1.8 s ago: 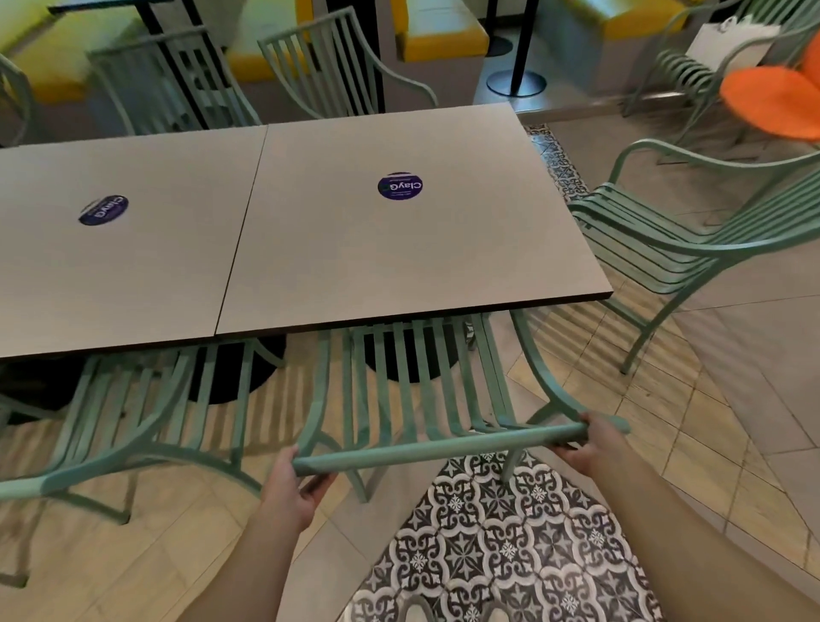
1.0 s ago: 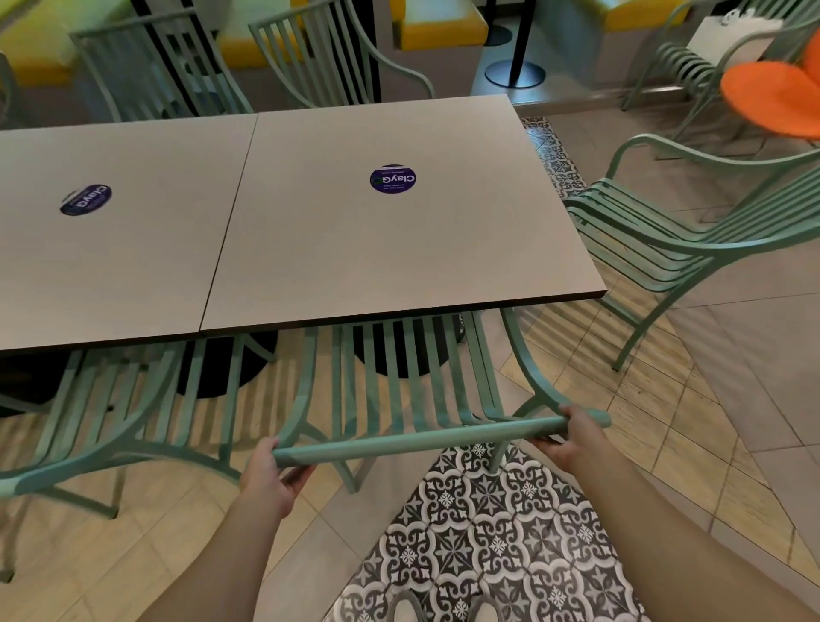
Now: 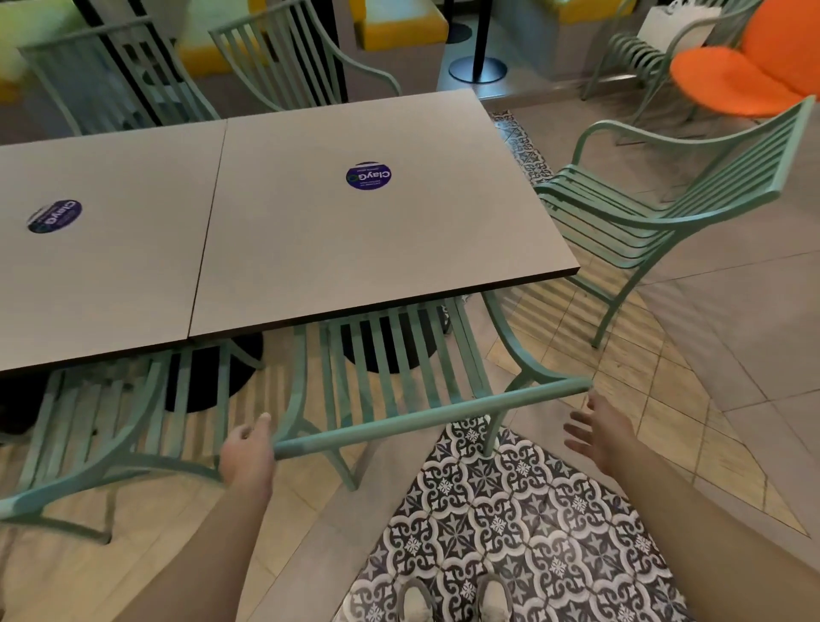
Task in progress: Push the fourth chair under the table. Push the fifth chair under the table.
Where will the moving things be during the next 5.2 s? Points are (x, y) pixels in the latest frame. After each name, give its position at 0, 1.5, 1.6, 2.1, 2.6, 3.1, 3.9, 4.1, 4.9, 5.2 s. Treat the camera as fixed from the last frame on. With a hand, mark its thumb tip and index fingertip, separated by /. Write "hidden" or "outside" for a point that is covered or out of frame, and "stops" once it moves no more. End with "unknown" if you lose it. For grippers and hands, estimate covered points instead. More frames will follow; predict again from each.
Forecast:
green slatted armchair: (647, 218) (647, 218) (647, 218) (644, 191) (640, 205) (637, 210) (645, 234) (644, 236) (644, 235) (635, 246)
left hand: (266, 415)/(255, 428) outside outside outside/(803, 150) (815, 140)/(783, 158) (799, 149)/(783, 150) outside/(805, 164) outside/(788, 166) outside outside
right hand: (587, 391)/(581, 403) outside outside outside (810, 130)/(775, 126) (809, 137)/(786, 141) outside/(797, 141) outside/(786, 145) (786, 116)/(776, 119) (764, 119)/(744, 125)

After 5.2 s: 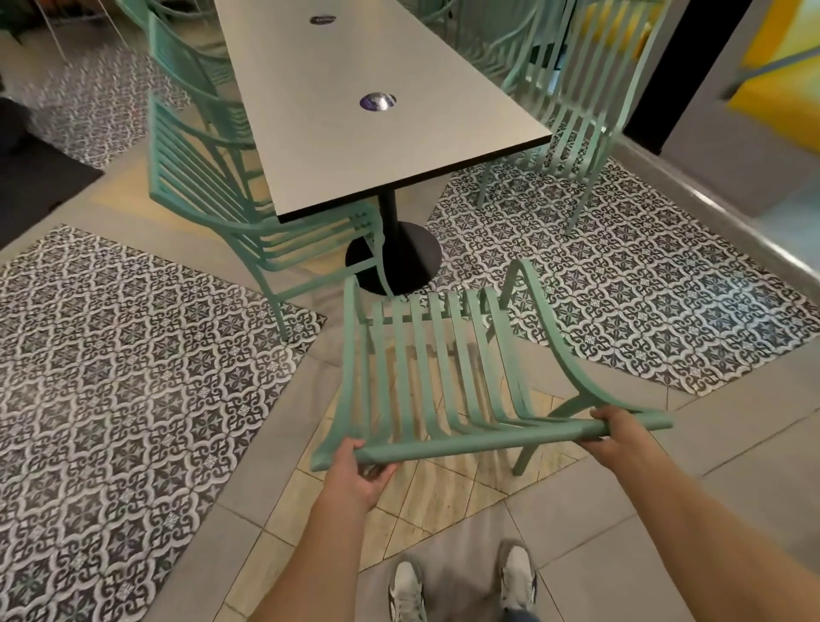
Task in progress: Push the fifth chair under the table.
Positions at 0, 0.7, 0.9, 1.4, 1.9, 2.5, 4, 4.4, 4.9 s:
green slatted armchair: (442, 378) (456, 356) (457, 353) (460, 333) (482, 293) (473, 262) stops
left hand: (372, 438)/(373, 444) (443, 430)/(408, 413) (460, 427)/(433, 413) (456, 398)/(440, 388) (486, 345)/(469, 347) (478, 298)/(463, 300) (489, 295)/(475, 301) stops
right hand: (586, 418)/(596, 414) (557, 381)/(552, 348) (556, 395)/(540, 385) (560, 361)/(556, 354) (580, 305)/(577, 304) (561, 257)/(567, 257) (569, 255)/(569, 260) stops

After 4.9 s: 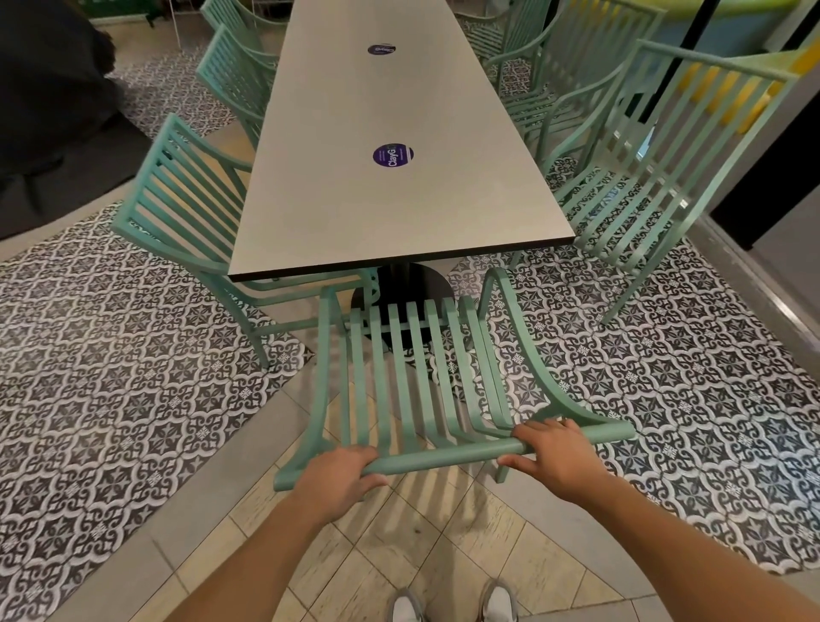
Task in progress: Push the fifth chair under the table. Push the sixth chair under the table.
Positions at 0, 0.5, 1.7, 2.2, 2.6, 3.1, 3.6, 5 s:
green slatted armchair: (416, 389) (423, 385) hidden hidden hidden hidden hidden (781, 36)
green slatted armchair: (638, 192) (638, 192) (638, 192) (638, 192) (638, 192) (638, 192) (622, 179) (624, 201)
left hand: (389, 471)/(377, 466) (402, 420)/(394, 427) (784, 220)/(771, 208) outside/(815, 124) outside/(805, 81) (764, 51)/(745, 55) (714, 51)/(690, 48) (738, 74)/(743, 80)
right hand: (501, 455)/(510, 437) (599, 429)/(602, 420) outside outside outside (800, 55)/(791, 53) (758, 88)/(751, 88) (722, 60)/(704, 73)

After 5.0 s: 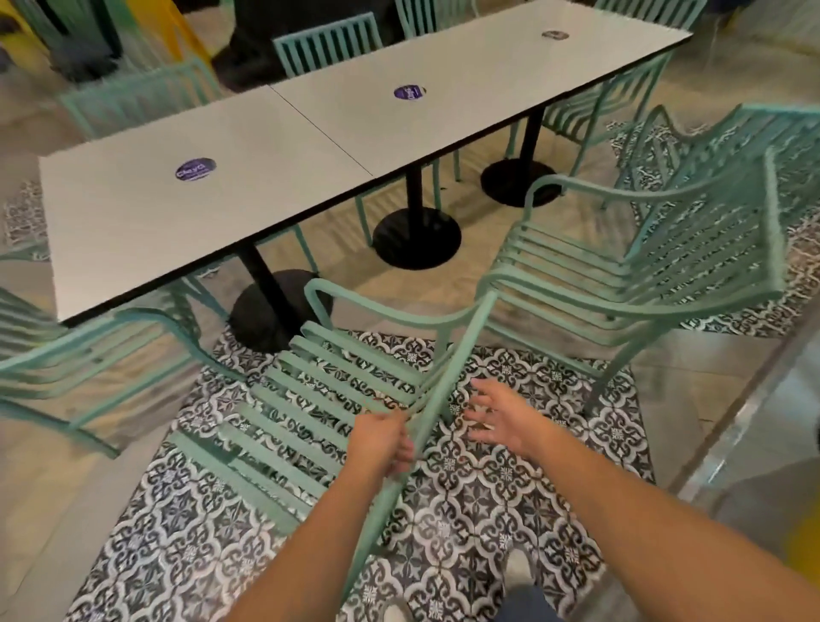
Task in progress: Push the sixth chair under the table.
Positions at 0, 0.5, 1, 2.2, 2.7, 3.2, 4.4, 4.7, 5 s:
green slatted armchair: (346, 417) (352, 413) (330, 426) (294, 423) (309, 387) (308, 344) (288, 328) stops
left hand: (403, 415)/(407, 434) (373, 488)/(378, 491) (326, 515)/(325, 515) (180, 577)/(176, 567) (204, 473)/(191, 464) (217, 399)/(215, 397) (174, 372)/(184, 382) (182, 375)/(193, 375) (183, 377)/(191, 379)
right hand: (468, 385)/(473, 382) (456, 348)/(459, 351) (428, 370)/(429, 367) (383, 395)/(385, 396) (393, 341)/(395, 339) (390, 284)/(397, 288) (381, 261)/(386, 266) (382, 259)/(386, 260) (382, 262)/(385, 267)

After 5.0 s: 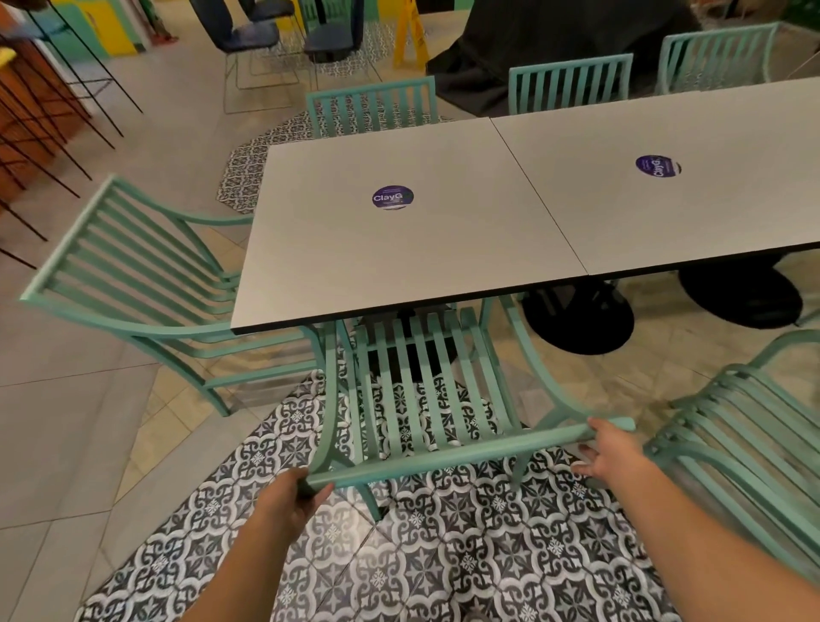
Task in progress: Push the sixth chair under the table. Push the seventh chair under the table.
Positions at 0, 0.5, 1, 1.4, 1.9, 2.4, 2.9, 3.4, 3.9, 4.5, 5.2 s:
green slatted armchair: (756, 449) (756, 449) (756, 449) (756, 449) (756, 449) (756, 449) (756, 449) (787, 511) (741, 507) (706, 512) (694, 512)
left hand: (315, 474)/(321, 477) (312, 475)/(318, 483) (322, 434)/(312, 425) (510, 421)/(507, 411) outside outside outside outside outside outside outside
right hand: (582, 421)/(583, 426) (582, 421)/(586, 428) (643, 558)/(642, 565) outside outside outside outside outside outside outside outside

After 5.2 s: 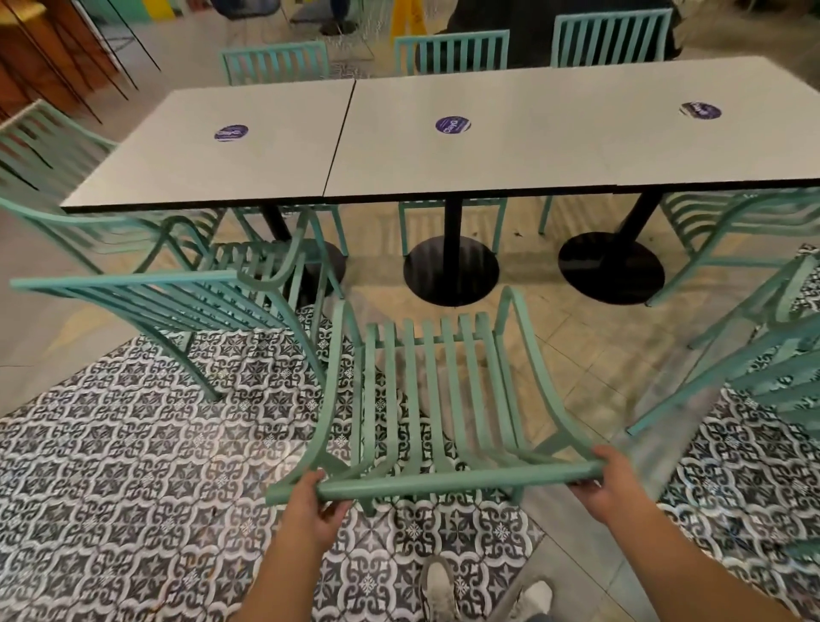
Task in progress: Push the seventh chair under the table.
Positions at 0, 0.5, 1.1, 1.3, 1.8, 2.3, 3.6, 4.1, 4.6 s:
green slatted armchair: (429, 417) (436, 389) (461, 347) (461, 341) (473, 335) (469, 317) (463, 280) (463, 276) (466, 272)
left hand: (332, 474)/(338, 478) (353, 432)/(357, 433) (397, 362)/(399, 367) (403, 353)/(405, 361) (386, 344)/(389, 351) (393, 317)/(388, 325) (389, 262)/(390, 264) (392, 252)/(391, 257) (391, 243)/(389, 250)
right hand: (584, 446)/(581, 453) (587, 413)/(586, 410) (605, 355)/(606, 359) (609, 346)/(612, 351) (610, 327)/(609, 341) (594, 313)/(594, 319) (568, 259)/(571, 265) (564, 248)/(569, 255) (562, 241)/(568, 252)

